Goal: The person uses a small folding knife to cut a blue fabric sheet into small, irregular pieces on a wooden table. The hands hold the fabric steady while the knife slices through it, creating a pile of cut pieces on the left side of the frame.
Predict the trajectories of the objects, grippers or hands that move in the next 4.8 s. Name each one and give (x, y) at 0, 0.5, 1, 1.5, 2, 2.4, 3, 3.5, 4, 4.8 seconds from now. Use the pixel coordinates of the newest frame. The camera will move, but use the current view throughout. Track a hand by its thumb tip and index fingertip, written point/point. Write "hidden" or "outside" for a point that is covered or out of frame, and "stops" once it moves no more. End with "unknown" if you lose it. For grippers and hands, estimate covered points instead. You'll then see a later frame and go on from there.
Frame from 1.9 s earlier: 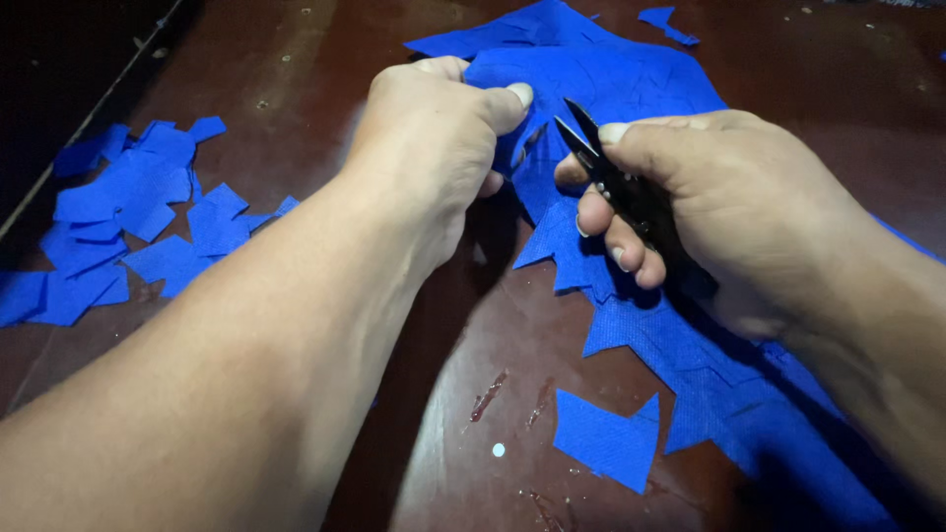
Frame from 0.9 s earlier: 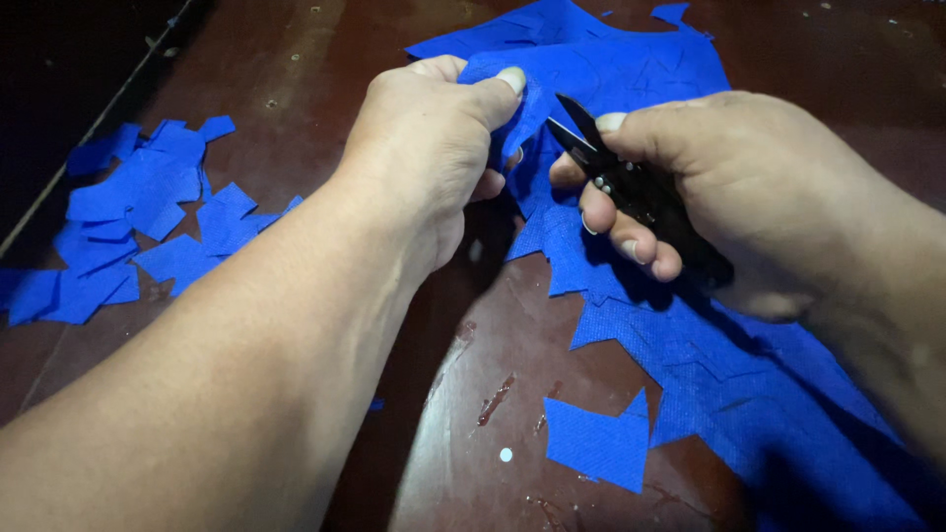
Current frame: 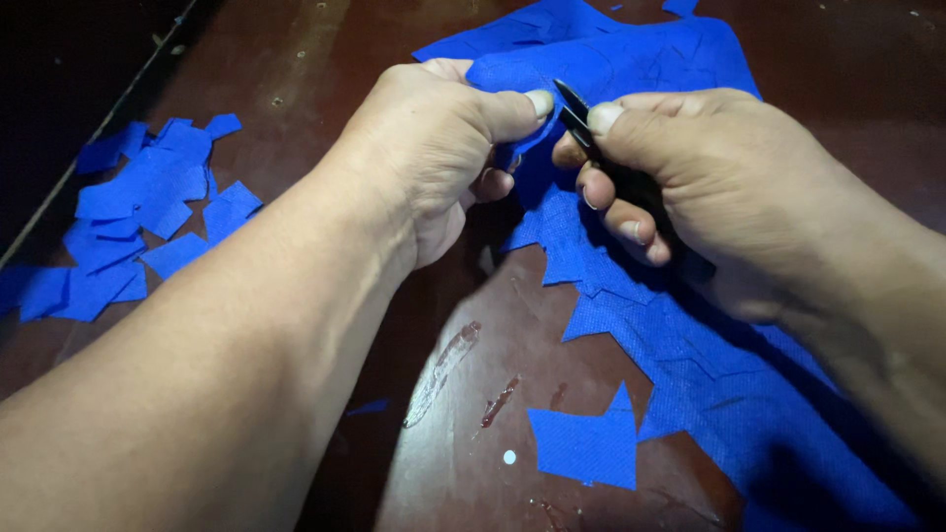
black thread snips: (621, 174) (624, 171) (621, 168) (621, 169) (619, 168) (615, 168) (613, 164) (613, 163) (613, 161) (631, 151)
left hand: (552, 104)/(519, 89) (553, 102)/(518, 95) (546, 99)/(507, 106) (549, 92)/(513, 103) (545, 92)/(505, 105) (548, 93)/(509, 103) (555, 102)/(517, 109) (560, 96)/(514, 103) (546, 85)/(511, 109) (538, 98)/(488, 111)
right hand: (592, 110)/(563, 156) (590, 109)/(567, 151) (592, 104)/(566, 153) (590, 103)/(564, 153) (592, 110)/(566, 149) (589, 103)/(567, 151) (581, 108)/(591, 153) (576, 97)/(587, 148) (576, 96)/(589, 151) (604, 85)/(569, 137)

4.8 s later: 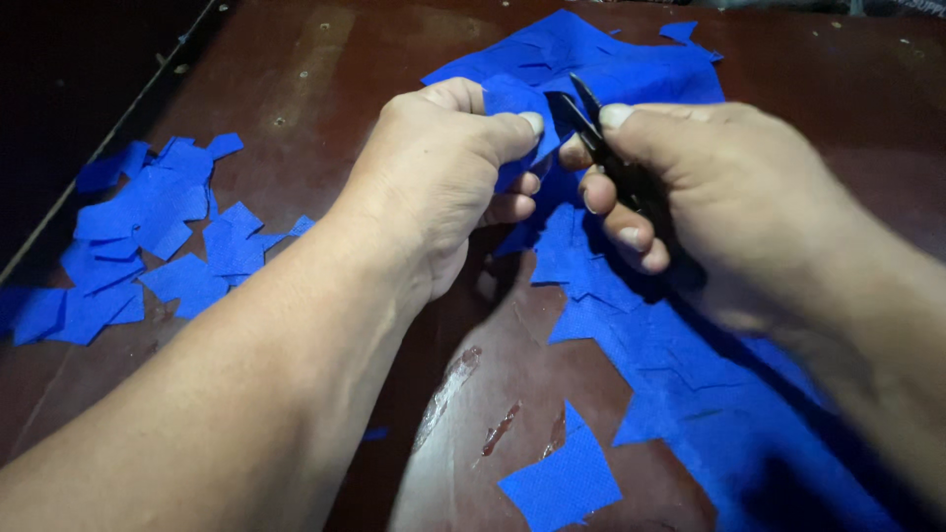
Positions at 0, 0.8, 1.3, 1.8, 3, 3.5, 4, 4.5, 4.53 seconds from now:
black thread snips: (630, 177) (677, 94) (644, 146) (664, 131) (630, 137) (619, 145) (641, 146) (679, 143) (684, 143)
large blue fabric sheet: (665, 288) (686, 270) (685, 275) (685, 276) (684, 277) (681, 276) (699, 280) stops
small pointed blue fabric piece: (520, 118) (512, 123) (507, 120) (509, 117) (515, 123) (529, 139) (509, 109) (492, 110) (493, 110)
left hand: (538, 123)/(489, 137) (516, 134)/(491, 132) (517, 129)/(531, 109) (516, 128)/(528, 108) (531, 139)/(538, 127) (551, 146)/(523, 136) (531, 107)/(515, 122) (510, 103)/(497, 111) (513, 106)/(499, 113)
right hand: (603, 113)/(568, 163) (641, 29)/(594, 101) (593, 113)/(568, 170) (620, 90)/(588, 152) (576, 100)/(561, 142) (563, 113)/(580, 152) (608, 88)/(575, 132) (659, 82)/(629, 122) (663, 80)/(633, 119)

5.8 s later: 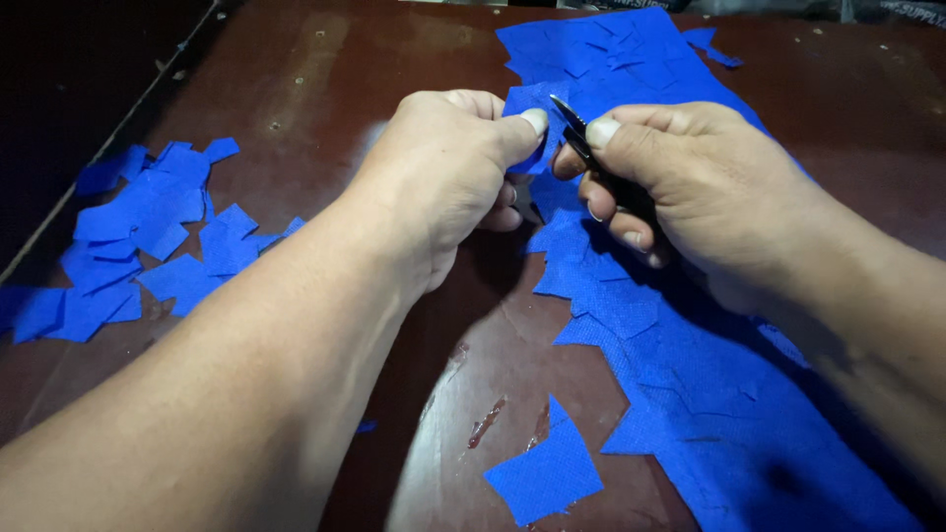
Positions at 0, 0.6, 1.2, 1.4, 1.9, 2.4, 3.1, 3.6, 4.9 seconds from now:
black thread snips: (615, 183) (625, 178) (610, 180) (610, 181) (612, 185) (612, 187) (634, 167) (645, 129) (658, 166)
small pointed blue fabric piece: (535, 124) (537, 126) (539, 125) (539, 126) (539, 128) (548, 139) (548, 134) (576, 188) (504, 90)
left hand: (542, 120)/(519, 147) (536, 126)/(527, 142) (537, 119)/(522, 144) (536, 121)/(522, 145) (536, 126)/(522, 151) (549, 142)/(532, 159) (536, 148)/(533, 147) (575, 182)/(563, 164) (506, 110)/(497, 101)
right hand: (589, 123)/(561, 171) (601, 122)/(566, 158) (587, 125)/(573, 171) (584, 127)/(572, 168) (583, 134)/(568, 175) (581, 131)/(599, 186) (618, 106)/(584, 139) (584, 153)/(607, 128) (659, 81)/(603, 99)

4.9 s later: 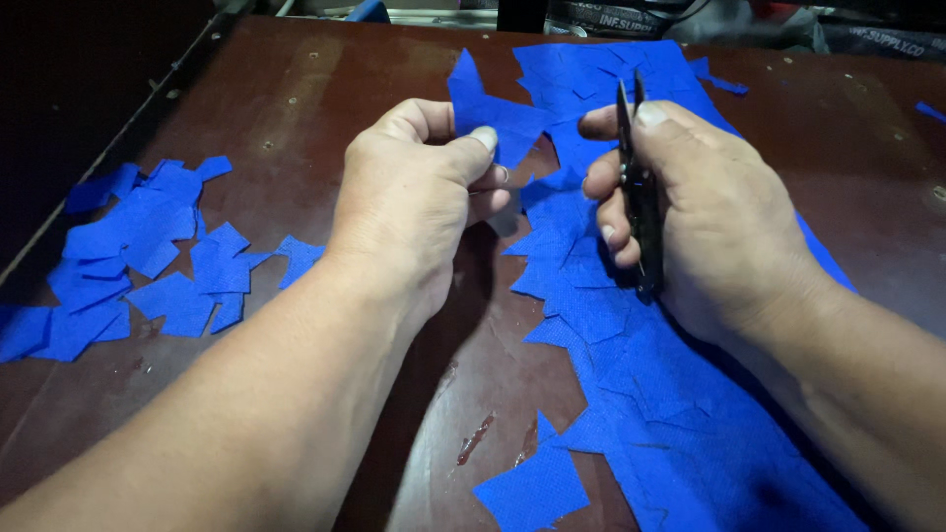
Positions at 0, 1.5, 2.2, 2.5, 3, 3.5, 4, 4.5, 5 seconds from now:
black thread snips: (637, 189) (608, 206) (616, 198) (621, 190) (612, 206) (621, 198) (612, 204) (602, 152) (625, 151)
small pointed blue fabric piece: (491, 115) (488, 121) (500, 122) (506, 122) (506, 119) (518, 124) (504, 112) (510, 124) (526, 131)
left hand: (493, 134)/(483, 126) (508, 152)/(493, 139) (509, 133)/(474, 152) (503, 127)/(477, 154) (505, 149)/(498, 137) (508, 158)/(498, 138) (498, 125)/(481, 135) (527, 157)/(501, 153) (516, 147)/(482, 162)
right hand: (636, 110)/(584, 124) (584, 147)/(549, 178) (602, 138)/(558, 161) (614, 126)/(570, 151) (590, 136)/(552, 166) (601, 118)/(566, 154) (592, 136)/(555, 162) (539, 126)/(552, 105) (565, 136)/(593, 115)

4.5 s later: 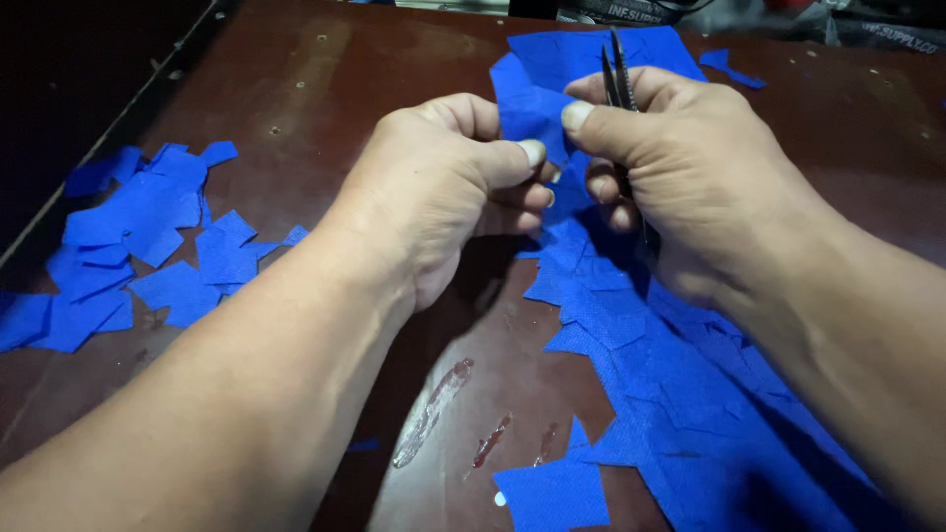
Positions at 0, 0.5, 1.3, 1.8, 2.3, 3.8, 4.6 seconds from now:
black thread snips: (628, 145) (652, 143) (664, 177) (624, 220) (626, 220) (625, 219) (635, 212)
left hand: (548, 148)/(523, 143) (537, 138)/(503, 152) (514, 130)/(515, 132) (517, 137)/(508, 124) (529, 150)/(515, 118) (520, 131)/(519, 122) (526, 135)/(519, 129)
right hand: (563, 116)/(577, 93) (589, 127)/(620, 105) (664, 77)/(593, 125) (587, 156)/(559, 191) (588, 153)/(566, 189) (586, 155)/(576, 195) (602, 148)/(574, 180)

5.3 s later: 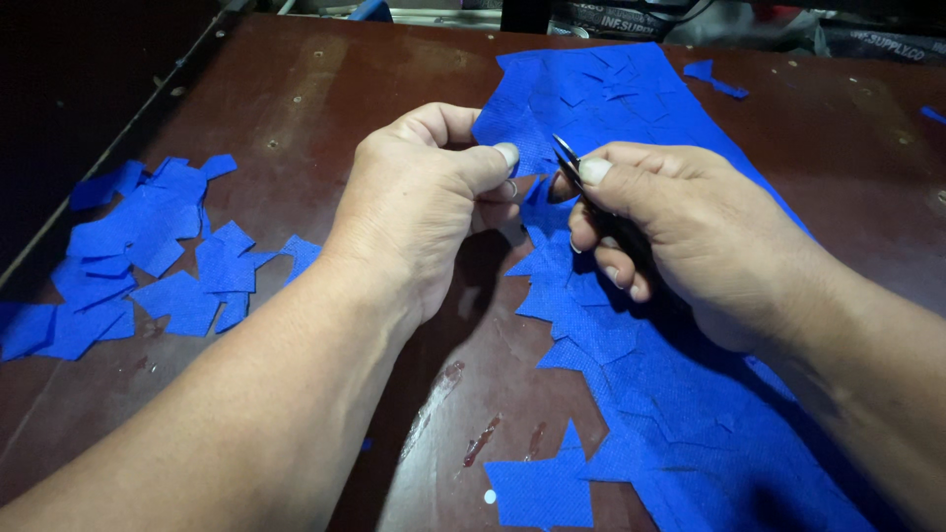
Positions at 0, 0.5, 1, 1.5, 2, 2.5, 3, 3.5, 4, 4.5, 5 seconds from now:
black thread snips: (615, 225) (615, 227) (605, 229) (606, 229) (614, 228) (613, 227) (608, 188) (628, 185) (625, 207) (630, 188) (628, 188)
small pointed blue fabric piece: (516, 127) (510, 125) (508, 123) (515, 127) (511, 123) (511, 123) (519, 128) (521, 126) (504, 115) (510, 107) (481, 93)
left hand: (516, 152)/(504, 140) (513, 147)/(496, 138) (519, 148)/(496, 144) (526, 154)/(501, 147) (518, 149)/(498, 141) (517, 149)/(495, 143) (527, 157)/(505, 144) (521, 160)/(502, 140) (514, 152)/(496, 130) (503, 122)/(492, 122) (480, 115)/(453, 114)
right hand: (583, 164)/(562, 200) (582, 163)/(554, 199) (575, 167)/(564, 212) (575, 167)/(583, 218) (578, 160)/(565, 202) (578, 163)/(566, 203) (542, 194)/(543, 175) (558, 185)/(576, 166) (606, 128)/(566, 154) (571, 153)/(574, 165) (569, 158)/(569, 170)

